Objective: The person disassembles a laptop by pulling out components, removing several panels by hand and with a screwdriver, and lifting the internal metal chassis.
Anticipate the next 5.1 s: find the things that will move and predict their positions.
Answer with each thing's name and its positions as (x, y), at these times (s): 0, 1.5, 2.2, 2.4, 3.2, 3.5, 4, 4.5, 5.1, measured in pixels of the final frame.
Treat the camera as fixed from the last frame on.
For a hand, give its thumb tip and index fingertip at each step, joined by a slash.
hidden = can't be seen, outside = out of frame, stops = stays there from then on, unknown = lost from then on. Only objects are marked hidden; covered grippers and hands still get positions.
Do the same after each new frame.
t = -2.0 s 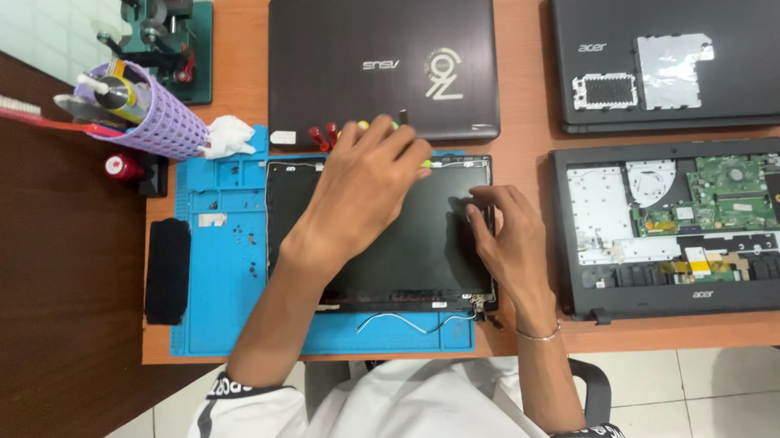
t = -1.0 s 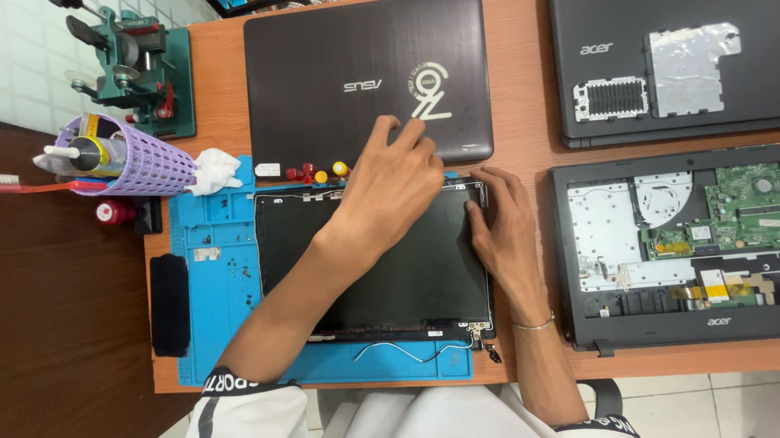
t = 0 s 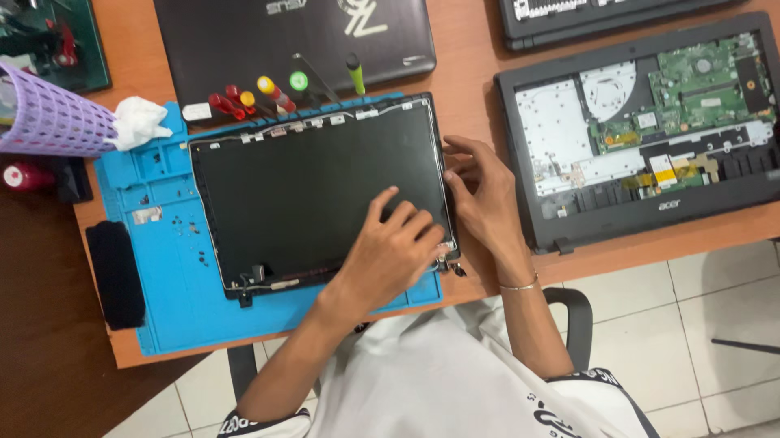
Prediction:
long metal hinge bracket: (444, 189) (433, 176) (503, 175) (547, 194) (599, 201) (598, 199) (601, 193) (647, 156) (647, 156)
left hand: (444, 251)/(432, 238) (443, 282)/(451, 271) (442, 264)/(458, 258) (485, 256)/(501, 247) (598, 210)/(606, 200) (600, 210)/(608, 198) (599, 207)/(608, 191) (462, 195)/(447, 204) (249, 257)/(248, 256)
right hand: (446, 174)/(450, 139) (445, 176)/(443, 152) (528, 174)/(600, 97) (612, 180)/(721, 111) (739, 180)/(748, 161) (750, 175)/(758, 155) (754, 168)/(772, 145) (638, 158)/(640, 163) (408, 223)/(406, 199)

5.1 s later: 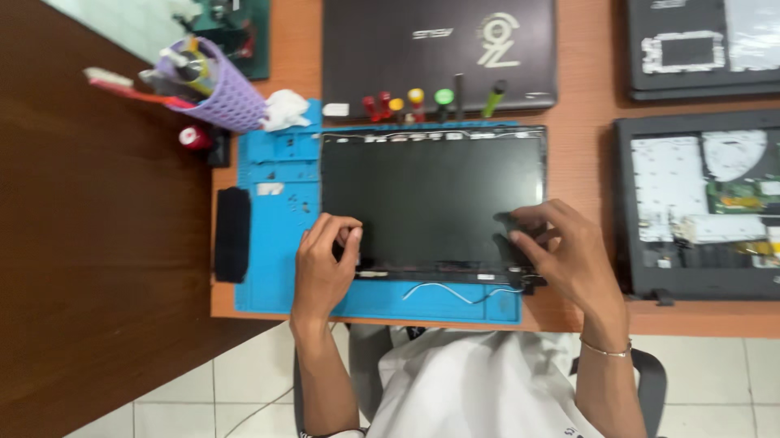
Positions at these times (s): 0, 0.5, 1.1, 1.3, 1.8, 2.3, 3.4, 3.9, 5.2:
white antenna cable: (502, 291) (502, 291) (502, 291) (502, 291) (524, 290) (534, 283) (545, 279) (545, 280) (553, 276)
left hand: (358, 232)/(356, 231) (317, 245)/(317, 226) (344, 258)/(343, 257) (408, 291)/(406, 277) (486, 314)/(484, 294) (491, 296)/(489, 292) (534, 282)/(529, 281) (521, 281)/(517, 280) (546, 270)/(542, 270)
right hand: (512, 235)/(516, 212) (485, 236)/(488, 204) (472, 255)/(469, 230) (489, 264)/(483, 239) (554, 286)/(556, 264) (551, 291)/(555, 272) (554, 291)/(559, 275) stops

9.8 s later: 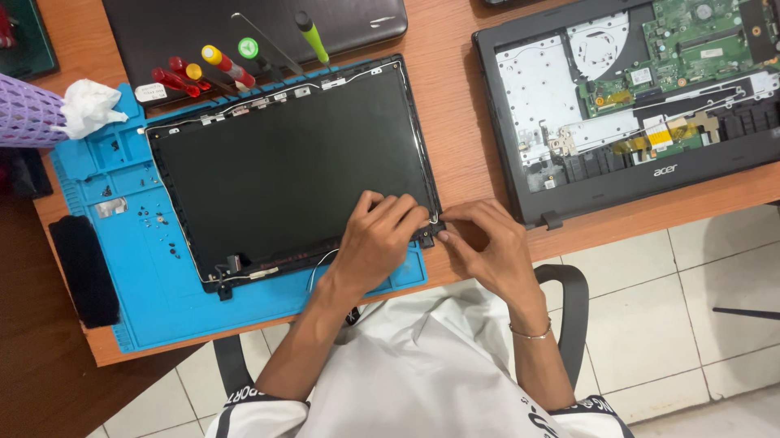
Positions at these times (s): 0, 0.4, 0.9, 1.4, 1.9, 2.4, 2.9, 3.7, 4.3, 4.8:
white antenna cable: (435, 218) (437, 215) (435, 219) (436, 219) (434, 219) (429, 218) (426, 202) (405, 199) (395, 188) (382, 188)
left hand: (422, 219)/(417, 220) (423, 211)/(427, 211) (427, 223)/(420, 225) (413, 214)/(423, 212) (425, 219)/(420, 221) (417, 221)/(412, 219) (404, 203)/(401, 206) (380, 215)/(381, 217) (359, 199)/(358, 199) (352, 215)/(350, 216)
right hand: (441, 236)/(447, 217) (441, 233)/(447, 214) (442, 233)/(448, 220) (445, 236)/(440, 222) (444, 231)/(454, 226) (443, 223)/(446, 211) (441, 211)/(444, 200) (425, 194)/(427, 182) (418, 183)/(425, 171) (402, 163)/(407, 146)

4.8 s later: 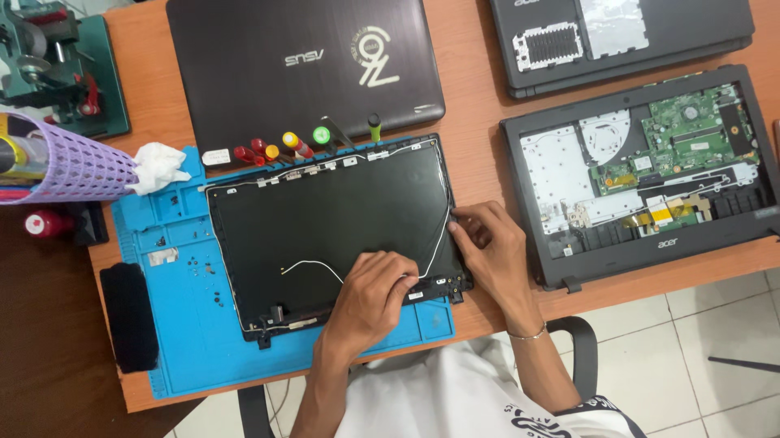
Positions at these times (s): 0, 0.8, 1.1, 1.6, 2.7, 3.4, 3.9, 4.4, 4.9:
white antenna cable: (436, 249) (419, 235) (414, 230) (402, 222) (413, 224) (418, 224) (429, 225) (423, 232) (406, 231)
left hand: (411, 275)/(410, 276) (400, 276)/(397, 277) (392, 278)/(389, 275) (381, 273)/(376, 271) (378, 255)/(374, 256) (378, 248)/(373, 252) stops
right hand: (452, 226)/(456, 212) (439, 192)/(444, 176) (435, 178)/(441, 162) (426, 165)/(433, 151) (415, 135)/(419, 129) (404, 161)/(402, 154) (397, 178)/(397, 166) (381, 168)/(382, 160) (368, 166)/(366, 158)

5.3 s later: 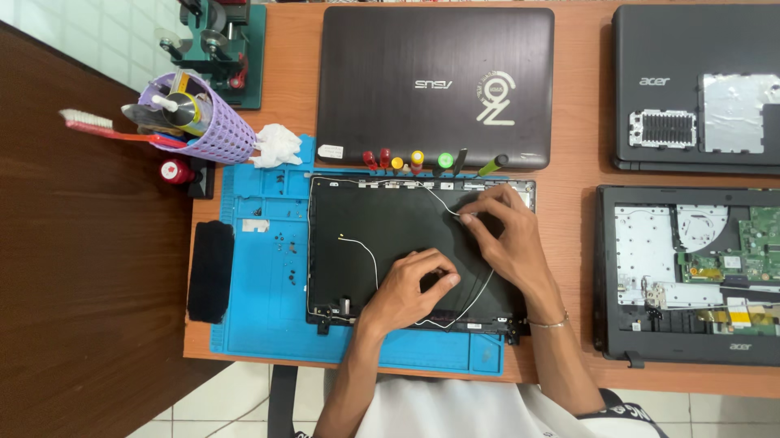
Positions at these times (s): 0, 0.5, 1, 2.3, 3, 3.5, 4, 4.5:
white antenna cable: (489, 276) (512, 273) (515, 261) (511, 274) (498, 302) (508, 296) (504, 285) (481, 303)
thin silver webcam cable: (308, 247) (308, 247) (308, 247) (308, 247) (308, 247) (308, 247) (308, 247) (299, 272)
left hand: (456, 279)/(450, 276) (453, 231)/(452, 209) (453, 217)/(452, 210) (371, 234)/(378, 219) (358, 299)/(375, 276) (365, 256)/(362, 250) (337, 229)/(331, 236) (322, 307)/(322, 300)
right hand: (463, 218)/(463, 210) (508, 226)/(513, 204) (516, 227)/(518, 204) (501, 237)/(505, 207) (519, 290)/(486, 263) (500, 275)/(501, 258) (501, 291)/(500, 278) (485, 309)/(479, 288)

